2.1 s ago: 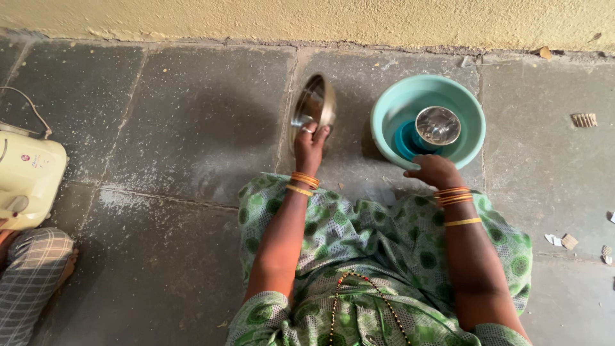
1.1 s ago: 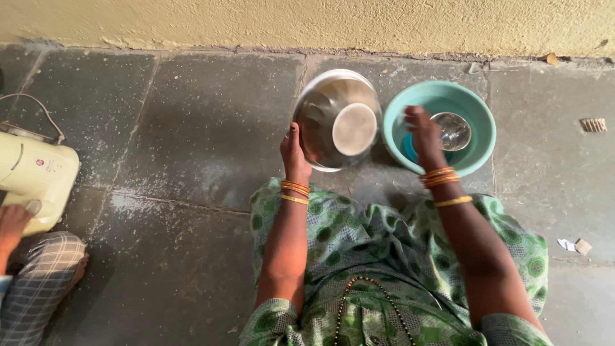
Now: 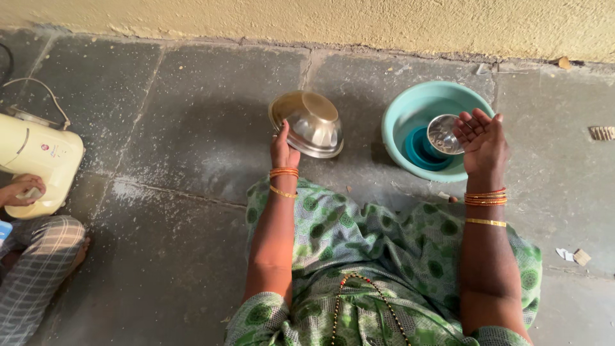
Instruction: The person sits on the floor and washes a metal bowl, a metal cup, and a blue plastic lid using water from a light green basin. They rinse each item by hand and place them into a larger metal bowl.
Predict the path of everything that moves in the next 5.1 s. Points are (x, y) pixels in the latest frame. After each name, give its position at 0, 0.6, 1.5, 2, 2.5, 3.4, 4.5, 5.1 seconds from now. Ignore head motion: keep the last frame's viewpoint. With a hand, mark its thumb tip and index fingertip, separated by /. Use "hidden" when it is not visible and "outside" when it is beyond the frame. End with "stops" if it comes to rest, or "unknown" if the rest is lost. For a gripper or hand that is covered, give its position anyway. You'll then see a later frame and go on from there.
steel cup-shaped jar: (445, 136) (446, 138) (452, 127) (384, 167) (367, 169) (346, 143) (363, 148) (317, 106)
left hand: (289, 122)/(291, 118) (326, 144)/(330, 143) (327, 150)/(324, 148) (356, 154)/(366, 163) (351, 148)/(358, 162) (320, 137)/(328, 135) (366, 174)/(364, 171) (309, 112)/(308, 111)
right hand: (502, 117)/(476, 113) (445, 139)/(449, 137) (438, 137)/(440, 140) (404, 143)/(393, 146) (388, 163)/(390, 148) (470, 128)/(445, 131) (419, 140)/(398, 145) (450, 127)/(431, 131)

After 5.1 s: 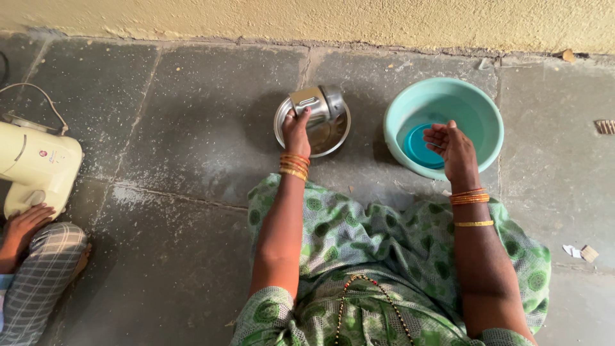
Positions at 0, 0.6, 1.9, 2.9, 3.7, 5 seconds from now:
steel cup-shaped jar: (316, 104) (308, 115) stops
blue plastic lid: (425, 146) (432, 143) (370, 145) (373, 145) (359, 160) (279, 97)
left hand: (308, 110)/(307, 109) (320, 128)/(320, 121) (351, 145)/(352, 136) (338, 135)/(353, 131) (348, 146)/(346, 139) (269, 102)/(258, 97)
right hand: (453, 121)/(433, 126) (420, 152)/(417, 152) (449, 132)/(447, 126) (387, 165)/(386, 147) (408, 144)/(396, 138) (420, 130)/(422, 119)

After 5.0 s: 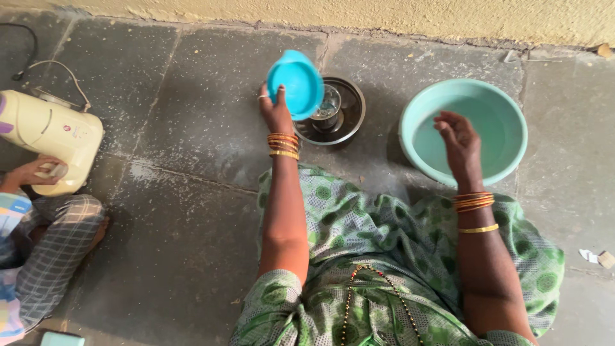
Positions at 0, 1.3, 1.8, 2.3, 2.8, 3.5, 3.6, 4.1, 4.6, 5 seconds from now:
blue plastic lid: (295, 86) (301, 109) stops
light green plastic basin: (463, 133) (462, 133) (417, 140) (412, 135) (415, 132) (440, 134) (433, 120) (414, 122) (420, 137) (407, 152)
left hand: (284, 91)/(274, 85) (388, 161)/(387, 155) (371, 143)/(368, 138) (371, 136)/(367, 131) (373, 140)/(368, 142) (375, 144)/(383, 147) (370, 141)/(377, 143) (345, 130)/(358, 126) (370, 140)/(372, 147) (368, 146)/(352, 156)
right hand: (439, 126)/(441, 115) (408, 173)/(419, 157) (421, 148)/(424, 143) (400, 206)/(398, 179) (391, 200)/(394, 174) (384, 167)/(393, 147) (411, 146)/(419, 134) (485, 121)/(469, 120) (403, 159)/(405, 140) (420, 145)/(434, 113)

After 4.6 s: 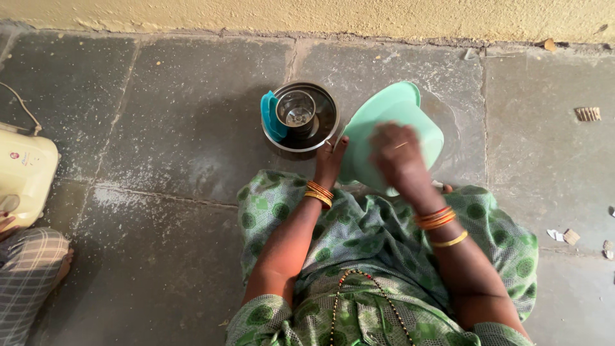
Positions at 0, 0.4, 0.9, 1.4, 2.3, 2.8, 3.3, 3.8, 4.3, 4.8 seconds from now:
steel cup-shaped jar: (296, 111) (296, 111) (296, 111) (296, 111) (298, 111) (299, 104) (352, 149) (358, 171) (365, 134) (340, 148)
light green plastic basin: (392, 136) (381, 152) (338, 105) (391, 105) (433, 118) stops
left hand: (345, 141)/(347, 148) (344, 148)/(329, 158) (279, 134)/(292, 122) (321, 128)/(331, 130) (319, 128)/(313, 120) (316, 117)/(314, 118) (342, 136)/(342, 149) (342, 145)/(343, 151) (322, 134)/(347, 139) (311, 128)/(328, 126)
right hand: (378, 158)/(379, 139) (393, 144)/(404, 112) (396, 134)/(388, 130) (447, 120)/(437, 111) (413, 158)/(410, 156) (435, 129)/(438, 126) (350, 177)/(349, 151) (376, 147)/(360, 150) (364, 162)/(376, 149) (459, 116)/(450, 114)

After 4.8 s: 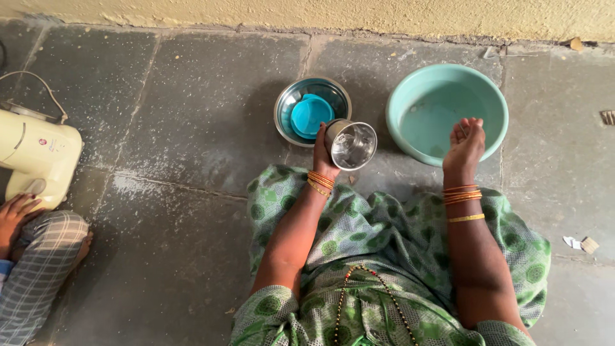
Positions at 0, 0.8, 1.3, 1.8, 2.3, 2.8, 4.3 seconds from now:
steel cup-shaped jar: (351, 144) (374, 146) (373, 145) (373, 142) (456, 114) (455, 124) (454, 122)
blue plastic lid: (311, 116) (311, 116) (311, 116) (311, 116) (314, 115) (312, 117) (353, 147)
left hand: (322, 124)/(340, 123) (348, 133)/(356, 132) (347, 129)/(361, 128) (345, 130)/(360, 131) (329, 122)/(321, 115) (318, 130)/(319, 132) (343, 145)/(341, 135)
right hand: (474, 115)/(464, 113) (365, 164)/(361, 149) (362, 166)/(360, 147) (367, 161)/(365, 156) (433, 128)/(435, 131) (441, 137)/(440, 137) (381, 160)/(381, 139)

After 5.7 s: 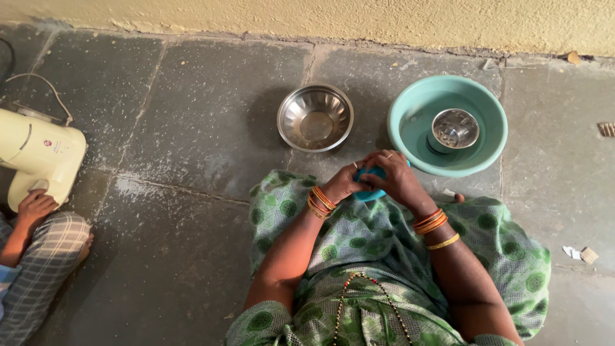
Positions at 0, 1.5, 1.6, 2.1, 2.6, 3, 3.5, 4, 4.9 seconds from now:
steel bowl: (315, 118) (316, 112) (315, 112) (347, 114) (367, 138) (344, 130) (374, 157) (363, 135) (376, 152)
blue plastic lid: (370, 183) (417, 146) (420, 146) (430, 150) stops
left hand: (372, 187)/(375, 170) (315, 133)/(311, 138) (314, 134)/(309, 136) (311, 140)/(309, 146) (305, 132)/(322, 128) (298, 132)/(312, 134) (333, 153)/(338, 161) (308, 139)/(328, 132) (333, 148)/(333, 136)
right hand: (369, 177)/(372, 166) (427, 152)/(435, 141) (432, 148)/(440, 138) (384, 164)/(391, 138) (424, 135)/(411, 133) (464, 128)/(457, 117) (381, 161)/(389, 131) (351, 175)/(359, 147) (482, 134)/(456, 125)

